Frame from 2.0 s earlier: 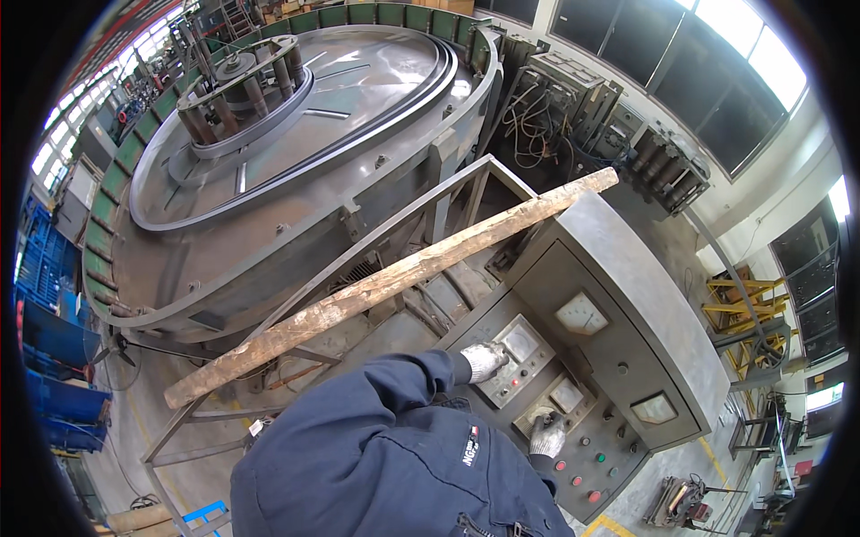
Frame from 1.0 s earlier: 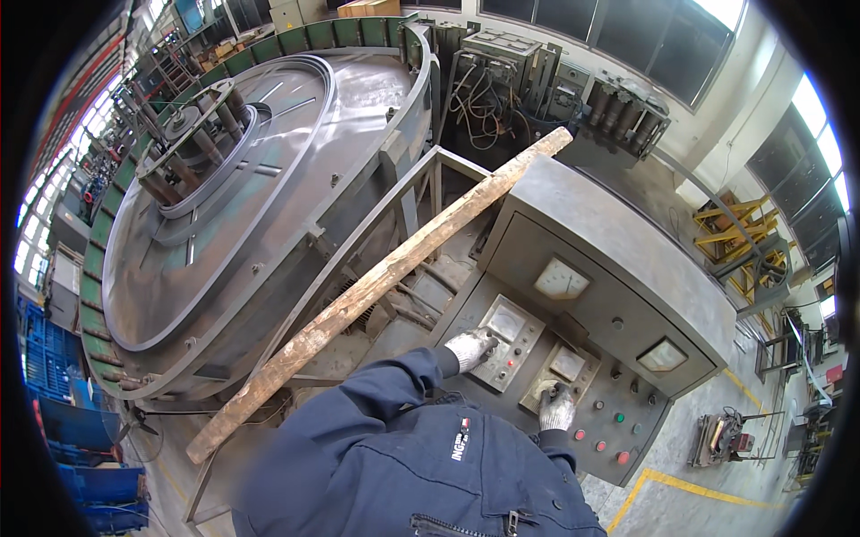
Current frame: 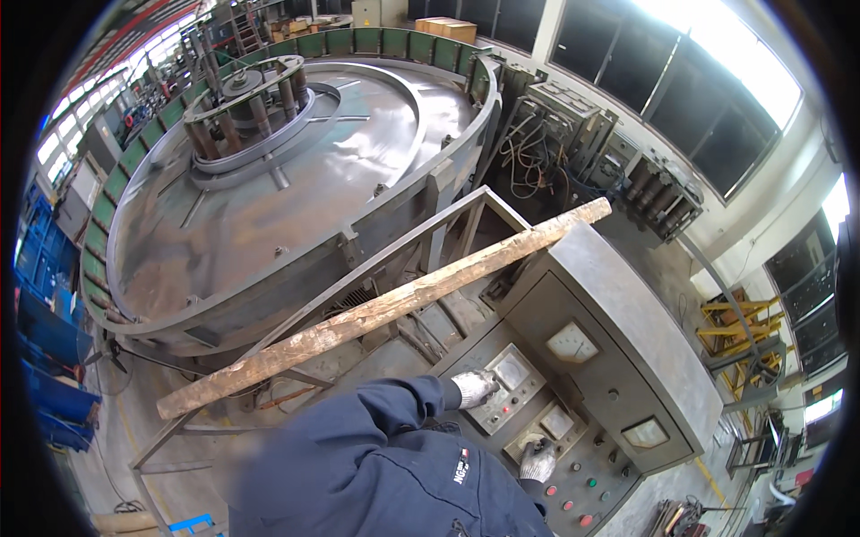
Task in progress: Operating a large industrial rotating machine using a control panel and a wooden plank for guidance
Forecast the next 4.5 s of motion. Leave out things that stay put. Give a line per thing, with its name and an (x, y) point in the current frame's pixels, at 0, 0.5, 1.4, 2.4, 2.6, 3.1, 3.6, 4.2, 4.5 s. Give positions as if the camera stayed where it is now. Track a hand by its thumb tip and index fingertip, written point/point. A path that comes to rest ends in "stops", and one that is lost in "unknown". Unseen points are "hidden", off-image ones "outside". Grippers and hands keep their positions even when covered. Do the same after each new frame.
black control knob on brass dial: (539, 447) (540, 445) (539, 446) (523, 438) (523, 436) (529, 443) (533, 446) stops
right hand: (531, 445)/(543, 442) (534, 444)/(545, 441) (531, 443)/(543, 440) (520, 438)/(527, 436) (520, 437)/(526, 435) (520, 441)/(533, 438) (527, 443)/(538, 440) stops

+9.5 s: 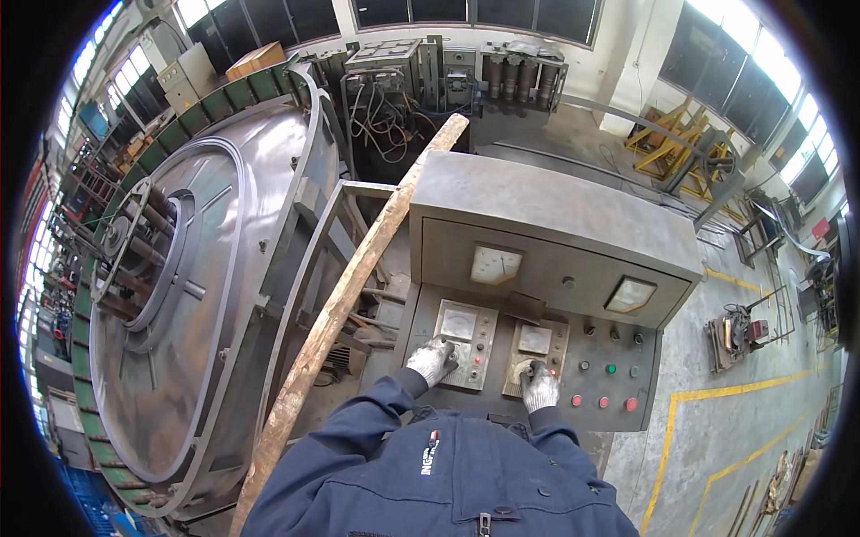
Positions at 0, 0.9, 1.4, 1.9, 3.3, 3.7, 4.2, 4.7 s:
right hand: (523, 375)/(534, 364) (633, 344)/(641, 345) (635, 339)/(644, 335) (634, 345)/(644, 333) (632, 341)/(641, 341) (633, 340)/(643, 339) (624, 345)/(636, 336) (530, 377)/(544, 365)

